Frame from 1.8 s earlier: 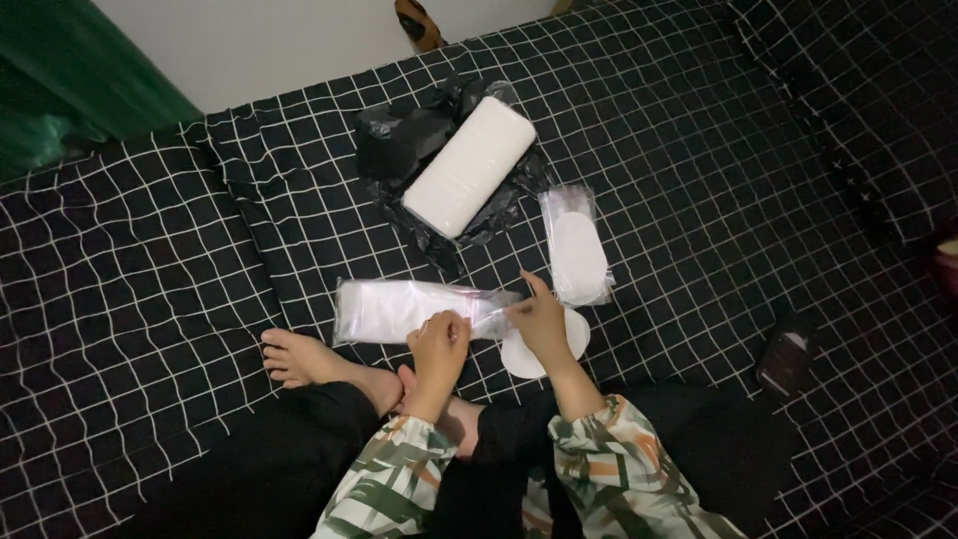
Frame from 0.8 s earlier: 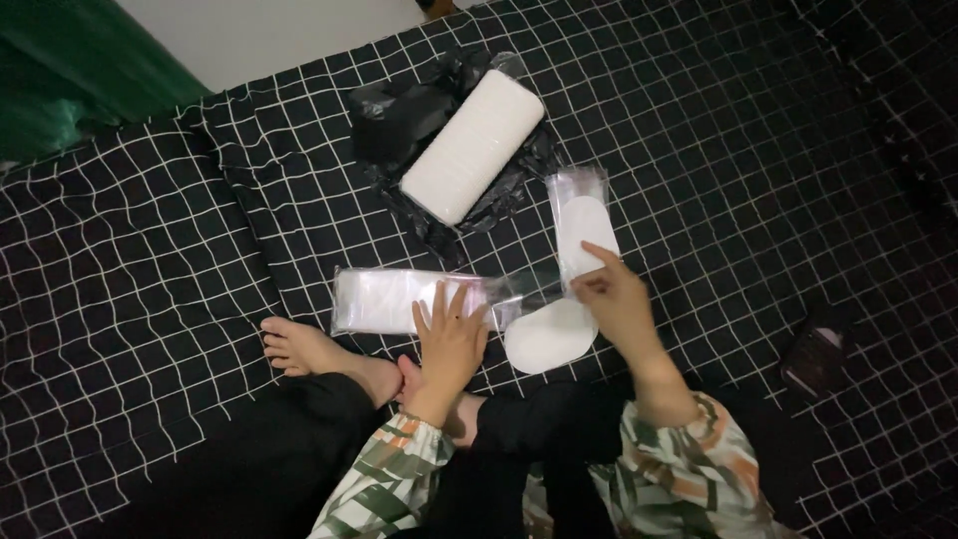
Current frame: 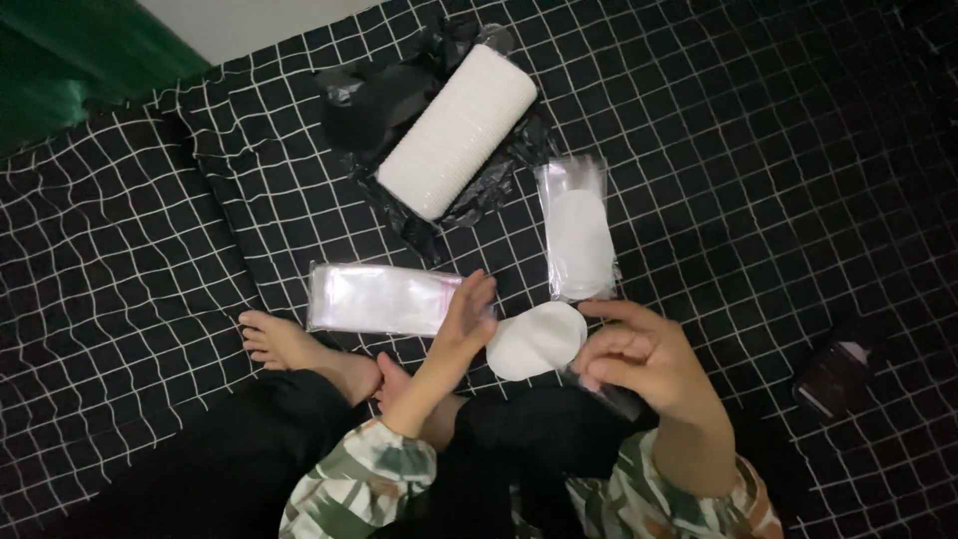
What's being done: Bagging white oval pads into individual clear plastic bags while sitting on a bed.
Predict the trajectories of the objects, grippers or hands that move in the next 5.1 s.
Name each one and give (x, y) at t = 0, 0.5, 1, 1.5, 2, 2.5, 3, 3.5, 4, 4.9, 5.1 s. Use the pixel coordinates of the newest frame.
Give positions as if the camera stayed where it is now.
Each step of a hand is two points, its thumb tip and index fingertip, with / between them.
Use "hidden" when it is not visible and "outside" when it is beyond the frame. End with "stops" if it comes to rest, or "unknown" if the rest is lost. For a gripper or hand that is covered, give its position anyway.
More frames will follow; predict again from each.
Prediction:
clear plastic bag: (591, 374) (539, 332) (535, 320) (524, 306) (517, 318) (514, 313) (505, 309) (493, 304) (462, 309) (423, 308) (416, 303)
left hand: (500, 318)/(480, 272) (494, 330)/(492, 326) (494, 329)/(491, 323) (469, 309)/(467, 292) (465, 307)/(465, 312) (453, 299)/(453, 288) (441, 298)/(438, 275) (430, 298)/(421, 266) (518, 374)/(508, 291) (493, 346)/(482, 295) (486, 340)/(471, 287)
right hand: (588, 373)/(580, 310) (598, 313)/(610, 261) (582, 315)/(591, 263) (597, 308)/(600, 254) (578, 317)/(578, 260) (584, 312)/(590, 254) (574, 312)/(584, 249) (572, 304)/(584, 243) (545, 319)/(540, 262) (599, 297)/(600, 264) (583, 316)/(576, 304)

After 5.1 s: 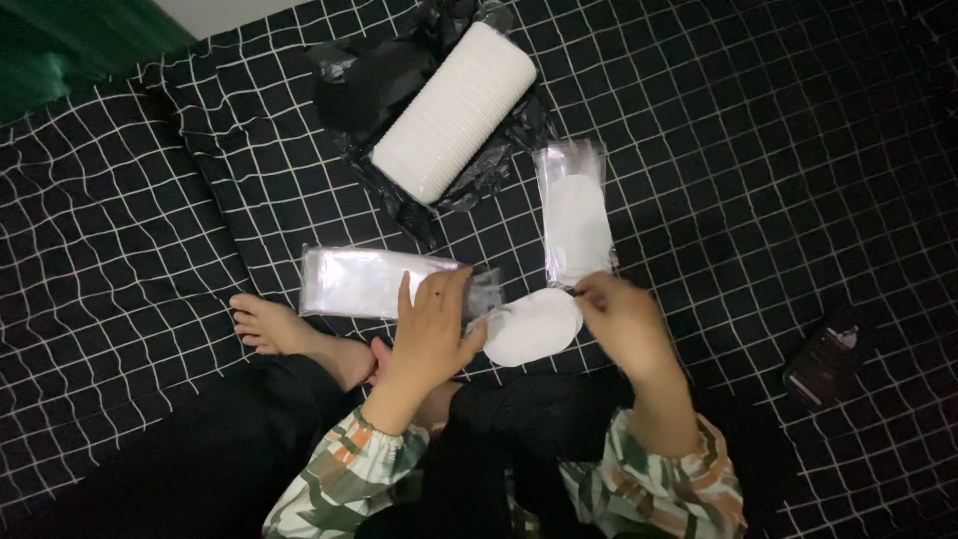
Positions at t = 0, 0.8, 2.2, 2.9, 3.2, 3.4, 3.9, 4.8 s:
clear plastic bag: (412, 287) (397, 283) stops
white oval pad: (533, 326) (530, 321) (525, 325) (524, 293) (527, 294) (528, 296) (548, 262) (531, 285)
left hand: (481, 325)/(467, 272) (460, 314)/(445, 260) (456, 309)/(439, 256) (442, 303)/(421, 250) (451, 308)/(434, 254) (454, 312)/(437, 255) (456, 312)/(441, 257) (456, 317)/(451, 261)
right hand: (579, 302)/(573, 290) (504, 363)/(494, 336) (514, 324)/(514, 326) (583, 276)/(584, 275) (572, 282)/(580, 285) (567, 292)/(577, 288) (603, 263)/(611, 259) (583, 277)/(594, 268)

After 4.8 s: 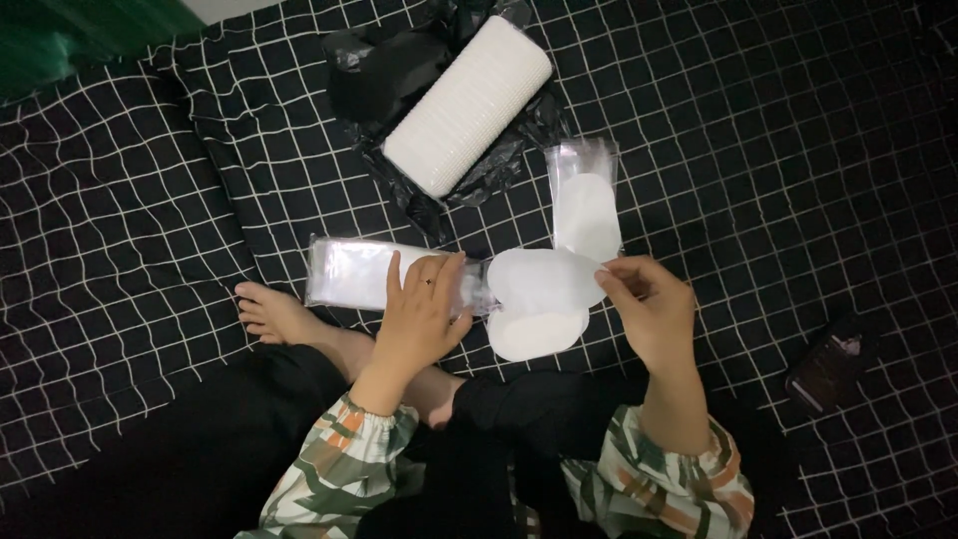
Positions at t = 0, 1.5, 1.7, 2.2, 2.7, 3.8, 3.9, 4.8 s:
clear plastic bag: (404, 277) (403, 277) (403, 277) (403, 276) (403, 277) (402, 278) (402, 278) (420, 289)
white oval pad: (546, 281) (541, 284) (533, 292) (531, 294) (538, 285) (494, 303) (488, 303) (464, 298)
left hand: (463, 312)/(460, 256) (459, 303)/(451, 248) (460, 304)/(454, 249) (457, 310)/(456, 248) (461, 315)/(464, 253) (461, 317)/(458, 252) (460, 321)/(458, 254) (389, 258)/(328, 200)
right hand: (593, 276)/(604, 268) (590, 283)/(602, 273) (586, 286)/(592, 277) (585, 288)/(593, 277) (588, 281)/(594, 273) (532, 299)/(534, 295) (528, 299)/(530, 295) (504, 295)/(509, 287)

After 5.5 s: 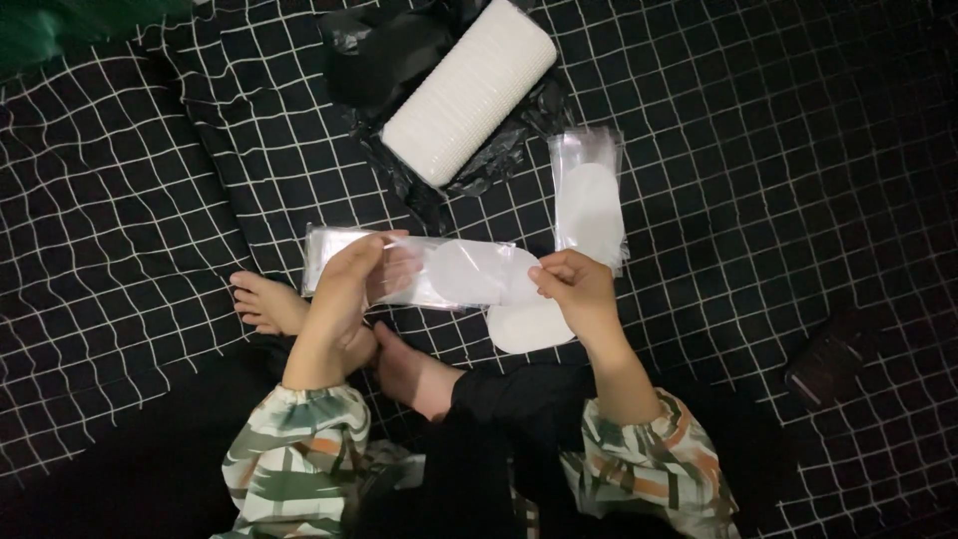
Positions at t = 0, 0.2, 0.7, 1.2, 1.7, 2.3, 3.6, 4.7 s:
clear plastic bag: (437, 271) (440, 272) (443, 273) (438, 240) (415, 266) (434, 242) (475, 238) (467, 255)
white oval pad: (484, 273) (490, 272) (492, 274) (494, 260) (461, 284) (477, 264) (486, 247) (464, 254)
left hand: (379, 240)/(402, 231) (380, 240)/(407, 234) (381, 239)/(407, 226) (365, 296)/(365, 190) (417, 266)/(353, 204) (450, 261)/(397, 252) (516, 301)/(527, 282) (527, 307)/(529, 291)
right hand: (531, 272)/(540, 266) (537, 270)/(546, 264) (536, 271)/(547, 265) (535, 271)/(543, 271) (500, 296)/(507, 295) (519, 280)/(525, 282) (530, 290)/(528, 289) (517, 293)/(508, 299)

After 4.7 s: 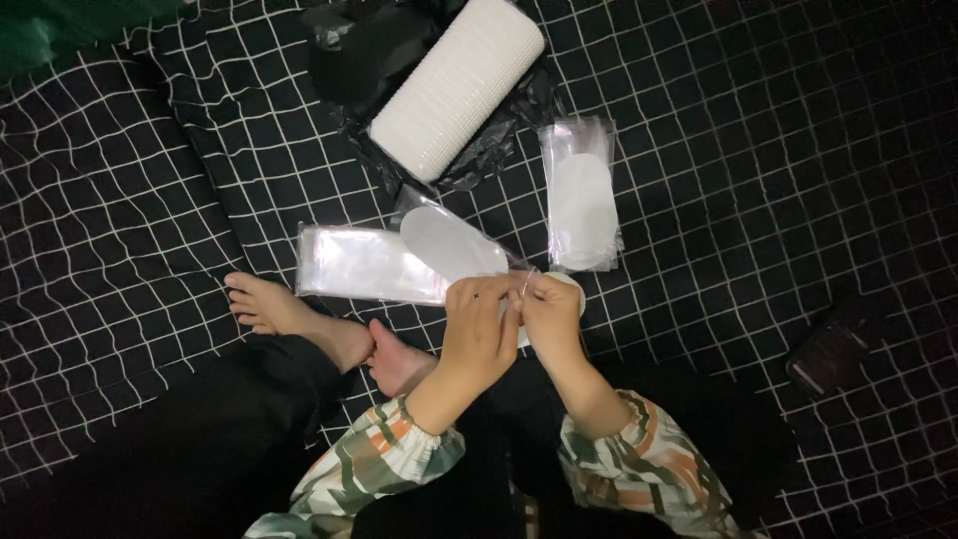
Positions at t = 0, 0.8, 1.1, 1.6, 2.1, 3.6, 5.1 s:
clear plastic bag: (457, 250) (441, 270) (434, 270) (434, 278) (464, 266) (516, 229) (569, 192)
white oval pad: (454, 249) (446, 270) (434, 270) (434, 278) (457, 266) (519, 242) (574, 206)
left hand: (517, 301)/(518, 285) (502, 298)/(508, 283) (509, 300)/(514, 283) (517, 309)/(522, 291) (435, 264)/(419, 230) (488, 283)/(495, 284) (429, 255)/(423, 227)
right hand: (510, 287)/(501, 293) (501, 287)/(495, 294) (503, 296)/(499, 306) (502, 284)/(493, 292) (517, 276)/(519, 270) (528, 258)/(531, 249) (592, 247)/(612, 226)

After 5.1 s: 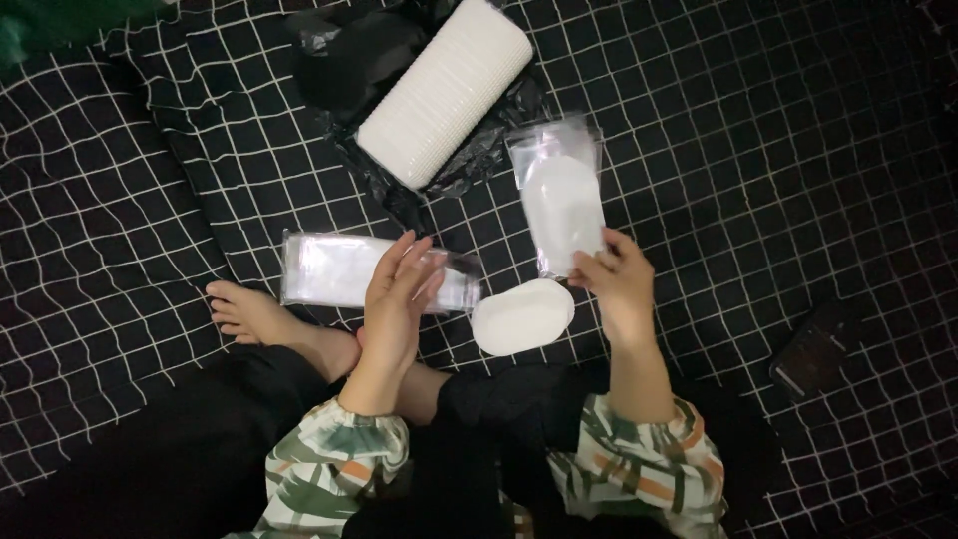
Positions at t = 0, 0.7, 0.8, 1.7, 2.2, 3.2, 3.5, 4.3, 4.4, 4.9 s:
clear plastic bag: (377, 273) (377, 273) (377, 273) (377, 273) (367, 290) (339, 342) (316, 389) (510, 318) (513, 314) (501, 324)
left hand: (419, 264)/(413, 235) (422, 268)/(421, 236) (423, 267)/(421, 236) (422, 272)/(426, 254) (405, 283)/(398, 253) (371, 275)/(363, 243) (402, 300)/(398, 255) (488, 322)/(489, 316) (494, 321)/(493, 314) (476, 316)/(470, 316)
right hand: (581, 255)/(601, 234) (534, 221)/(580, 175) (536, 220)/(564, 172) (545, 206)/(558, 179) (456, 279)/(477, 246) (526, 292)/(544, 237) (518, 315)/(524, 236) (521, 313)/(518, 266) (518, 313)/(510, 271) (510, 308)/(505, 298)

